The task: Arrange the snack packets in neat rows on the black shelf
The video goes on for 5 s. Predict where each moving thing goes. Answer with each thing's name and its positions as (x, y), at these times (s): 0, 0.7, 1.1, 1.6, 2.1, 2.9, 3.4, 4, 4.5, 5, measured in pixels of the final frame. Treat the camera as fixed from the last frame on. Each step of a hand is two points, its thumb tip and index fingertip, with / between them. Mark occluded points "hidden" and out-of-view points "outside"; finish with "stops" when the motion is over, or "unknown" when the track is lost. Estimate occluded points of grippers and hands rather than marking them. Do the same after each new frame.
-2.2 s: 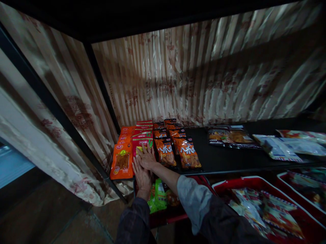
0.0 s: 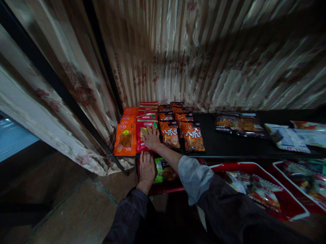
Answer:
left hand: (151, 161)/(152, 152) (144, 147)/(143, 139) (145, 140)/(142, 132) (146, 139)/(143, 131) (155, 152)/(155, 143) (124, 149)/(121, 141) (124, 143)/(120, 136) stops
right hand: (142, 136)/(142, 128) (143, 136)/(142, 129) (150, 137)/(151, 128) (150, 140)/(152, 133) (163, 163)/(160, 151) (142, 160)/(138, 151) (129, 147)/(132, 142) (126, 143)/(128, 139) (127, 143)/(130, 139) (126, 137)/(130, 133)

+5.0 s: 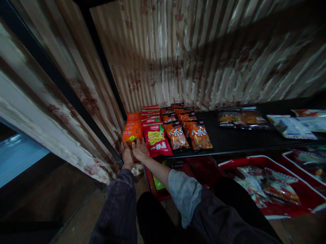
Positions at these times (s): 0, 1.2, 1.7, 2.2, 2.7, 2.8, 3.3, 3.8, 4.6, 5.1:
right hand: (133, 143)/(136, 139) (134, 145)/(138, 140) (137, 147)/(138, 138) (161, 143)/(162, 136) (160, 141)/(161, 136) (159, 142)/(160, 136) (159, 142)/(161, 136) (166, 143)/(167, 135) (180, 139)/(179, 133) (181, 139)/(180, 134)

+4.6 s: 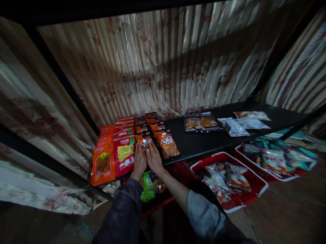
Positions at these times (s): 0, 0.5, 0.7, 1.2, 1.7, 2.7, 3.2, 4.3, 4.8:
left hand: (143, 151)/(140, 144) (145, 152)/(141, 145) (146, 152)/(140, 145) (145, 153)/(141, 145) (143, 159)/(141, 148) unknown
right hand: (148, 150)/(148, 143) (149, 149)/(150, 144) (150, 148)/(151, 141) (150, 149)/(151, 141) (155, 156)/(154, 147) (149, 143)/(151, 136) (150, 143)/(151, 136) (150, 144)/(150, 137) (150, 148)/(152, 139)

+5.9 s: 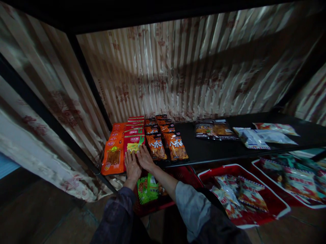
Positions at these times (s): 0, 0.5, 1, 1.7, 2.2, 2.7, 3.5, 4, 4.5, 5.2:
left hand: (137, 160)/(134, 151) (137, 160)/(134, 152) (172, 169)/(171, 157) (179, 162)/(174, 151) (180, 163)/(173, 152) (182, 168)/(181, 157) (153, 209)/(153, 203) (155, 213)/(156, 209) (163, 207)/(164, 207) (164, 208)/(166, 207)
right hand: (137, 152)/(137, 146) (140, 156)/(141, 147) (189, 157)/(189, 150) (186, 150)/(182, 146) (185, 151)/(183, 146) (189, 158)/(185, 149) unknown

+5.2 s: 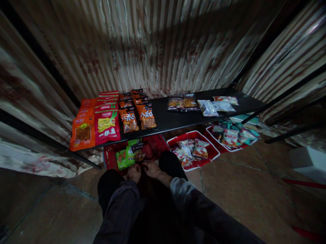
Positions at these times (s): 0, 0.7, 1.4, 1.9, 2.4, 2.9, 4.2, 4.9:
left hand: (138, 168)/(140, 167) (127, 157)/(130, 150) (127, 127)/(124, 120) (127, 124)/(122, 118) (128, 118)/(121, 114) (128, 118)/(120, 114) (127, 118)/(121, 113) (131, 124)/(131, 116)
right hand: (145, 168)/(141, 165) (138, 159)/(132, 153) (132, 122)/(134, 116) (132, 120)/(136, 115) (130, 113)/(135, 111) (130, 113)/(134, 110) (131, 111)/(134, 108) (138, 119)/(139, 111)

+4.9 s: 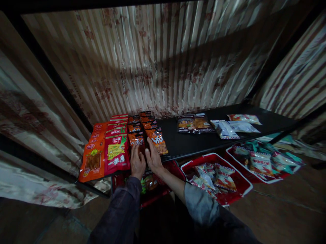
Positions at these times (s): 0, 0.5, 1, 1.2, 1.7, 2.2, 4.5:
left hand: (140, 152)/(140, 143) (159, 148)/(150, 140) (158, 142)/(147, 136) (157, 142)/(147, 136) (156, 142)/(148, 138) (156, 142)/(147, 138) (133, 113)/(136, 113)
right hand: (148, 149)/(148, 138) (170, 134)/(170, 131) (164, 128)/(162, 126) (162, 128)/(161, 126) unknown

